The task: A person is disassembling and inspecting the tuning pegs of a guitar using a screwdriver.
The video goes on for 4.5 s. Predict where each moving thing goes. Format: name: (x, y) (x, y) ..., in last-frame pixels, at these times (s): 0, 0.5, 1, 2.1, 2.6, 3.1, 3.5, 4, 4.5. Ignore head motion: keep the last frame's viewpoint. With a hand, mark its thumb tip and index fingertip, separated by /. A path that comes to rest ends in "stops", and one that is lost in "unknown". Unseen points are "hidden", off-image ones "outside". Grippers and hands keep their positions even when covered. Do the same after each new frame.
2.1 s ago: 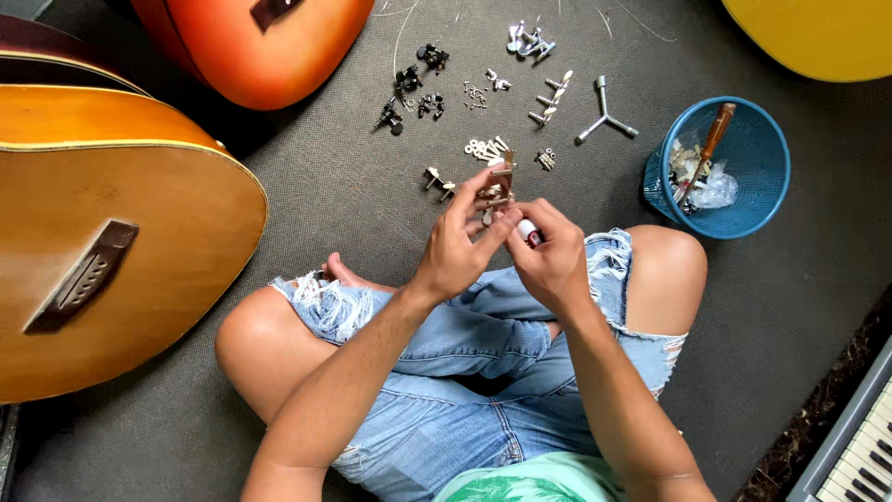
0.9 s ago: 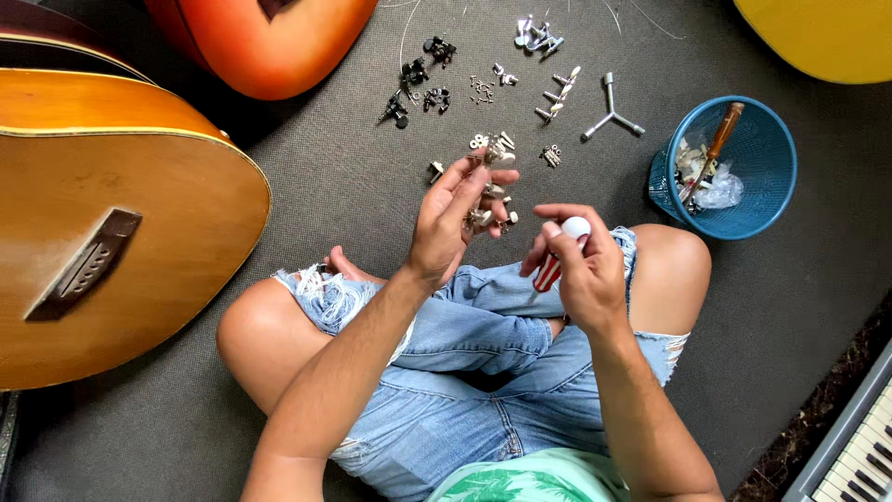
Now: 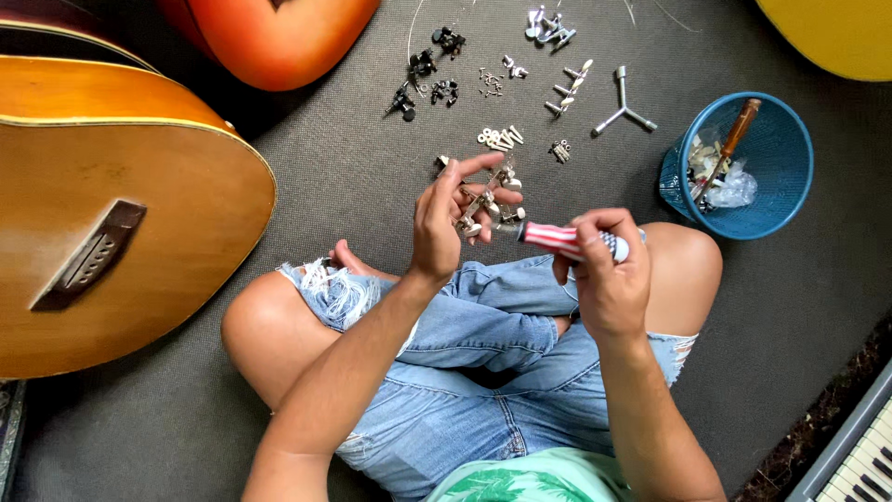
stars-and-stripes screwdriver: (560, 238) (544, 248) (555, 242) (522, 255) (517, 266) (514, 267) (519, 274) (522, 272) (530, 259)
metal tuning peg strip with white knobs: (485, 199) (487, 193) (493, 182) (476, 197) stops
left hand: (453, 167)/(498, 152) (430, 162)/(498, 151) (480, 174)/(486, 128) (468, 177)/(495, 156) (465, 181)/(491, 162) (464, 185)/(492, 168) (470, 181)/(500, 166) stops
right hand: (590, 226)/(588, 223) (562, 244)/(563, 237) (579, 239)/(578, 231) (523, 265)/(533, 243) (525, 275)/(527, 252) (518, 274)/(526, 255) (525, 293)/(529, 258) (506, 284)/(515, 246) (528, 267)/(556, 242)

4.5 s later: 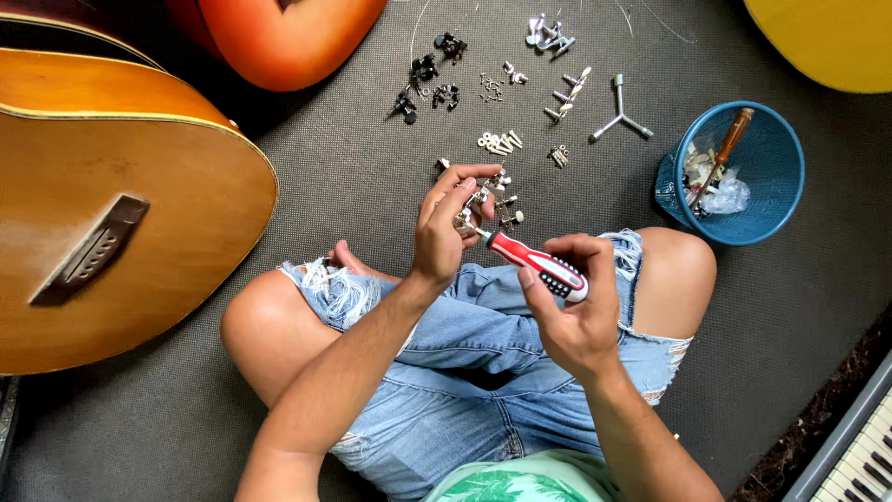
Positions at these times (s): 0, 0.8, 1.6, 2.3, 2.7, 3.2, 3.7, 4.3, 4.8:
stars-and-stripes screwdriver: (530, 261) (533, 250) (537, 243) (537, 246) stops
right hand: (527, 268)/(555, 244) (547, 254)/(567, 230) (541, 250)/(565, 225) (560, 250)/(563, 225) (570, 246)/(563, 224) (553, 253)/(569, 226) (561, 247)/(562, 231) (544, 256)/(568, 228) (557, 251)/(559, 232)

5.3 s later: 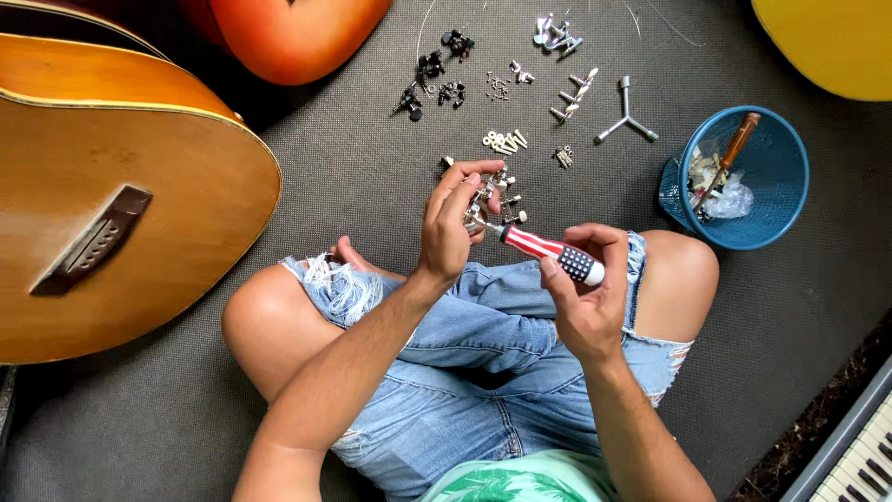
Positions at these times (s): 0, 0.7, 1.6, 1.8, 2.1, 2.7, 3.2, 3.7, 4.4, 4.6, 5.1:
stars-and-stripes screwdriver: (542, 250) (541, 249) (540, 249) (538, 247) (538, 248) (542, 249) (586, 242) (530, 243) (532, 243) (530, 246) (526, 247)
right hand: (552, 254)/(570, 232) (560, 256)/(574, 232) (545, 259)/(570, 232) (561, 251)/(566, 235) (561, 249)/(568, 229) (552, 256)/(568, 238) (556, 228)/(568, 228) (474, 232)/(506, 227) stops

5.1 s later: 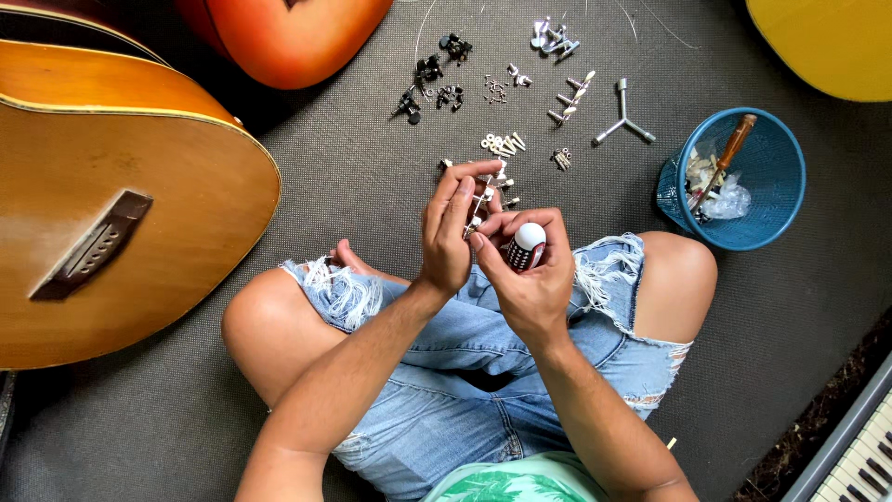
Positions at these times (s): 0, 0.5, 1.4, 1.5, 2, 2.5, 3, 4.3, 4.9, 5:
stars-and-stripes screwdriver: (525, 248) (527, 250) (525, 255) (525, 254) (523, 256) (571, 237) (503, 199) (560, 116) (580, 136) (564, 139)
metal tuning peg strip with white knobs: (484, 198) (487, 198) (486, 201) (484, 200) (487, 201) (469, 192) (443, 172) (437, 171) (446, 174) (449, 174)
left hand: (465, 181)/(499, 160) (468, 179)/(498, 160) (467, 182)/(497, 163) (466, 181)/(497, 162) (468, 181)/(499, 164) (451, 169)/(486, 155) (418, 154)/(454, 135) (415, 151)/(448, 134) (426, 153)/(458, 138) (426, 153)/(458, 137)
right hand: (472, 232)/(507, 230) (476, 230)/(507, 231) (476, 234)/(507, 235) (474, 234)/(508, 233) (473, 233)/(505, 234) (525, 210)/(552, 215) (497, 213)/(506, 204) (537, 131)/(547, 122) (556, 145)/(570, 139) (548, 148)/(561, 140)

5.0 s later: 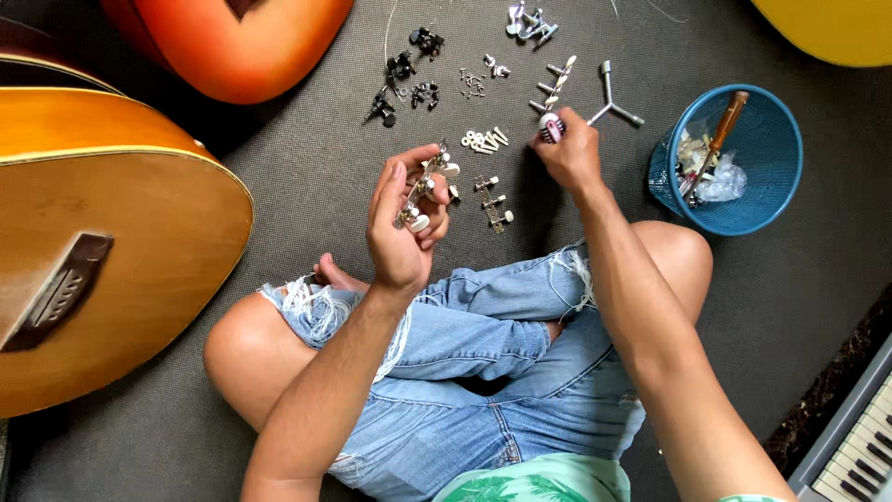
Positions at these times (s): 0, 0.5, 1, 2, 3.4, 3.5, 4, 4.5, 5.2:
stars-and-stripes screwdriver: (551, 130) (571, 137) (570, 137) (545, 139) (546, 143) (547, 142) (552, 182) (480, 265) (507, 265)
metal tuning peg strip with white knobs: (425, 187) (423, 187) (423, 189) (428, 192) (428, 192) (431, 191) (441, 198) (462, 204) (469, 206)
left hand: (398, 168)/(432, 147) (397, 168)/(429, 146) (397, 169)/(430, 147) (401, 171)/(432, 151) (403, 171)/(435, 151) (405, 171)/(437, 150) (420, 173)/(453, 156) (435, 182)/(471, 168) (424, 184)/(479, 170)
right hand: (535, 140)/(547, 131) (552, 153)/(566, 140) (557, 148)/(566, 138) (537, 148)/(545, 137) (548, 149)/(546, 140) (549, 151)/(547, 142) (507, 177)/(517, 169) (447, 241)/(443, 236) (458, 238)/(468, 238)

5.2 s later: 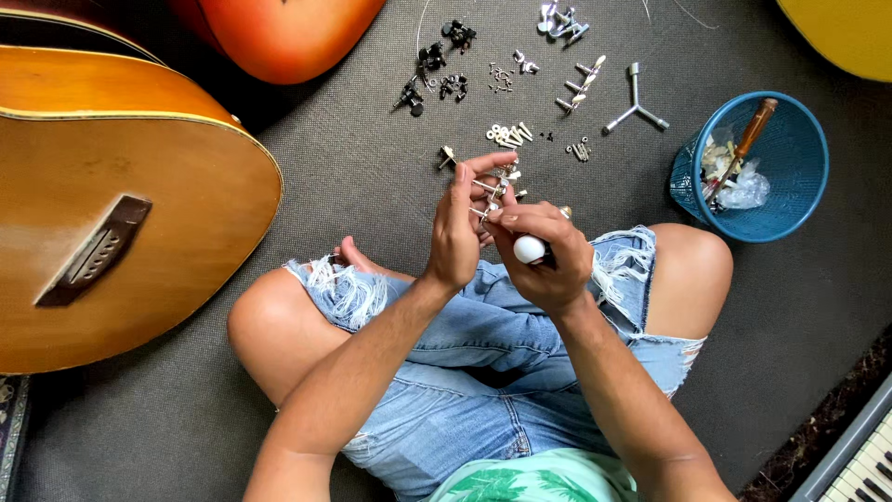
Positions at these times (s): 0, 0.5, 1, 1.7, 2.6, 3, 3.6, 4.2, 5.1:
stars-and-stripes screwdriver: (534, 251) (548, 243) (569, 219) (636, 136) (598, 145) (597, 149) (615, 145) (613, 144) (607, 130)
metal tuning peg strip with white knobs: (498, 194) (503, 187) (473, 168) (453, 161) stops
left hand: (455, 168)/(509, 159) (469, 179)/(520, 146) (428, 156)/(482, 123) (406, 145)/(458, 112) (408, 146)/(460, 118) (409, 147)/(461, 118) unknown
right hand: (487, 222)/(498, 221) (494, 212)/(521, 208) (532, 199)/(555, 185) (597, 137)/(617, 127) (577, 155)/(594, 143) (590, 158)/(595, 148) (596, 156)/(612, 142) (589, 151)/(606, 141) (591, 139)/(603, 127)

